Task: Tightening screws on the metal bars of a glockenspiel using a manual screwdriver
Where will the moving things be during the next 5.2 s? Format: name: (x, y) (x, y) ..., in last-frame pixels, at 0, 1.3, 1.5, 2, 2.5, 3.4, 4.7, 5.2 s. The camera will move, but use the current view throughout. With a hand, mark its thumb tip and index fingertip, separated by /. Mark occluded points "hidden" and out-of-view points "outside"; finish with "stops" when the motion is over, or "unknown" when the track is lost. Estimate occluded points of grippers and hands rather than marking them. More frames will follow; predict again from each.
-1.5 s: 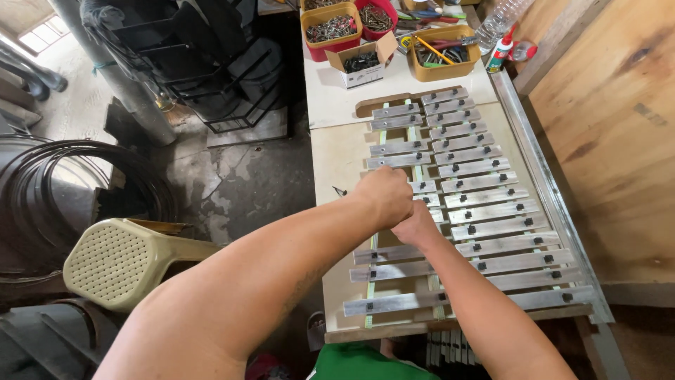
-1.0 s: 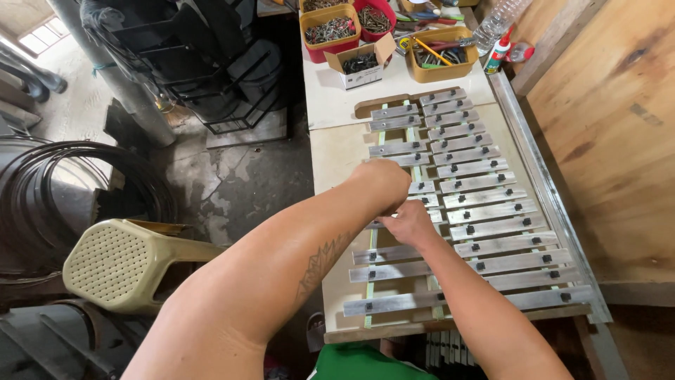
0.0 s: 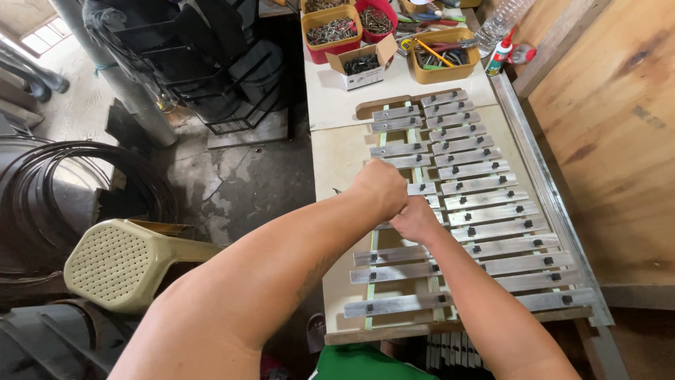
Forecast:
red-handled screwdriver: hidden hidden hidden hidden hidden hidden (251, 246) (248, 266)
left hand: (392, 195)/(385, 197) (384, 206)/(379, 195) (385, 202)/(381, 186) (385, 197)/(383, 201) (402, 192)/(396, 194) (393, 192)/(387, 192) (251, 278)/(249, 278) unknown
right hand: (393, 218)/(397, 225) (373, 217)/(373, 211) (374, 216)/(374, 210) (377, 222)/(387, 225) (384, 216)/(391, 225) (388, 215)/(393, 223) (353, 201)/(349, 204) (341, 198)/(342, 208)

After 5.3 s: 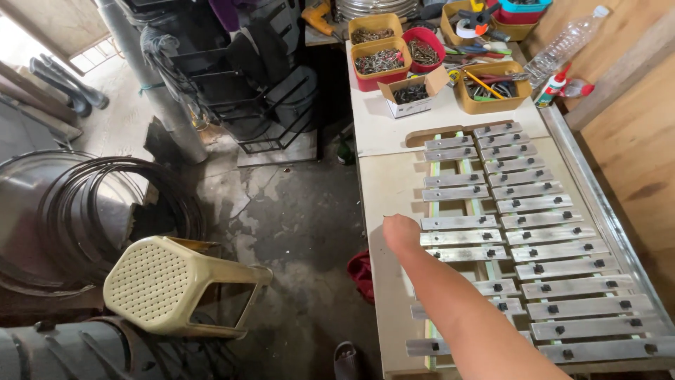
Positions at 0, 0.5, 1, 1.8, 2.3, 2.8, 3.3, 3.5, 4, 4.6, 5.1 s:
red-handled screwdriver: (302, 301) (299, 323) (401, 298) (436, 269) (398, 212) (406, 215) (403, 219) (402, 221) (401, 223) (412, 231) (427, 226)
black screw with washer: hidden hidden (410, 342) (453, 305) (512, 283) (490, 245) (441, 239) stops
right hand: (395, 231)/(395, 240) (371, 300)/(362, 303) (416, 342)/(409, 338) (450, 311)/(459, 292) (504, 289)/(511, 277) (475, 246)/(478, 238) (444, 242)/(444, 236) (443, 243)/(443, 236) (441, 242)/(439, 236) stops

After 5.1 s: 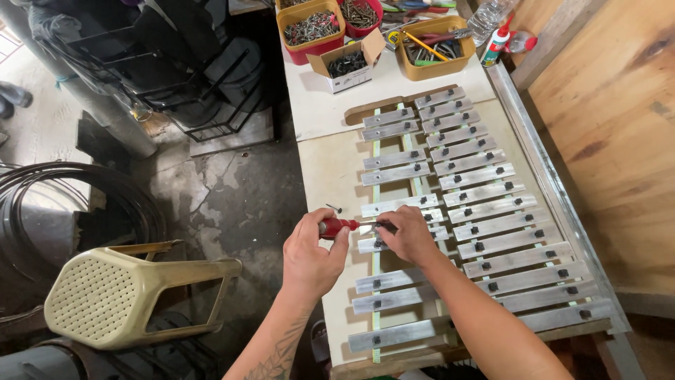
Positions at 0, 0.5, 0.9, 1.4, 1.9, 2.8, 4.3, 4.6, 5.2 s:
red-handled screwdriver: (346, 226) (354, 218) (379, 208) (398, 216) hidden hidden hidden hidden hidden
left hand: (345, 230)/(333, 214) (367, 214)/(347, 201) (381, 211)/(376, 201) (389, 204)/(387, 196) (391, 209)/(392, 196) (399, 201)/(381, 196) (393, 203)/(387, 205) (394, 204)/(393, 206) (390, 203)/(384, 202)
right hand: (381, 230)/(378, 222) (378, 229)/(377, 222) (381, 231)/(384, 230) (385, 222)/(395, 226) (385, 219)/(393, 228) (384, 218)/(393, 222) (384, 221)/(397, 230) (384, 219)/(395, 227) (377, 223)/(379, 224)

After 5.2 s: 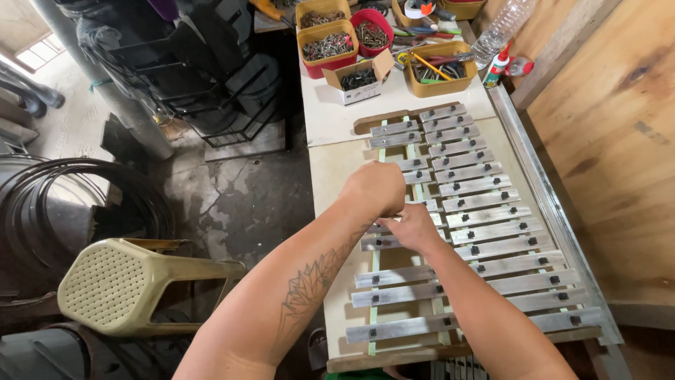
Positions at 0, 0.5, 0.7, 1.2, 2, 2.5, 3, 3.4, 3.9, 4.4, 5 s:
right hand: (381, 221)/(383, 223) (393, 225)/(392, 226) (389, 221)/(388, 225) (383, 222)/(386, 221) (383, 220)/(388, 220) (377, 219)/(380, 218) (385, 221)/(396, 229) (379, 219)/(380, 210) (385, 220)/(394, 230) (379, 219)/(387, 229) (388, 219)/(396, 229)

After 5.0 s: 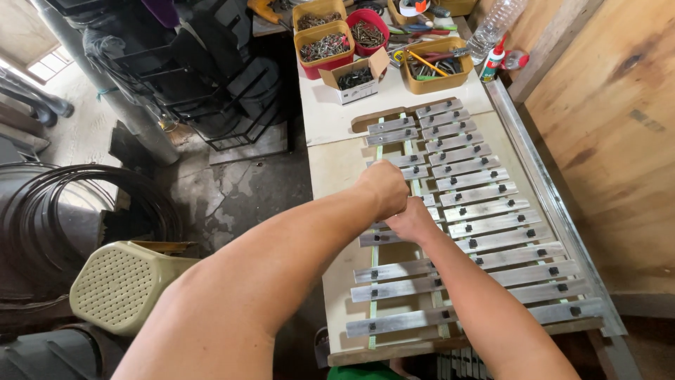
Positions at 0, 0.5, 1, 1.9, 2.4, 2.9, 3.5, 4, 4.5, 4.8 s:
left hand: (389, 196)/(386, 200) (381, 192)/(377, 185) (392, 203)/(388, 195) (389, 195)/(378, 181) (389, 188)/(386, 195) (394, 193)/(385, 183) (394, 193)/(383, 180) (390, 192)/(386, 197) (382, 187)/(379, 188) (384, 190)/(381, 194)
right hand: (384, 215)/(392, 225) (375, 211)/(387, 221) (373, 213)/(387, 220) (373, 216)/(374, 214) (382, 211)/(383, 215) (375, 211)/(386, 215) (370, 213)/(382, 218) (372, 212)/(380, 215) (371, 218)/(380, 221) (369, 215)/(382, 221)

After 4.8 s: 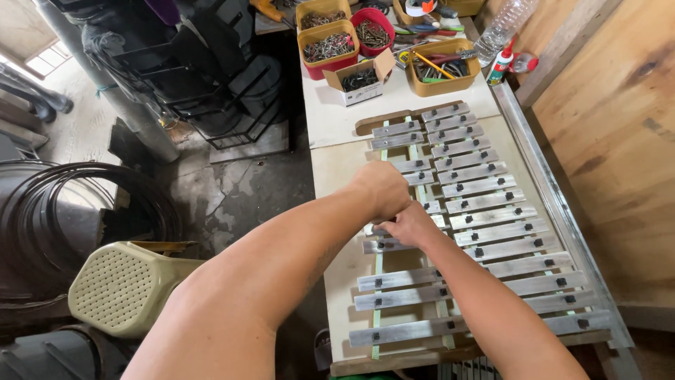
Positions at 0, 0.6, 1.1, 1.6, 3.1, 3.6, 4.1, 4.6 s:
red-handled screwdriver: hidden hidden hidden hidden hidden (249, 285) (250, 303) (250, 317)
left hand: (390, 199)/(387, 202) (394, 209)/(394, 203) (392, 210)/(385, 200) (395, 207)/(387, 197) (355, 193)/(354, 189) (240, 292)/(223, 317) unknown
right hand: (374, 223)/(387, 230) (379, 223)/(382, 218) (410, 205)/(406, 198) (398, 233)/(395, 230) (381, 232)/(382, 228) (381, 231)/(380, 225) (433, 267)/(435, 253) outside

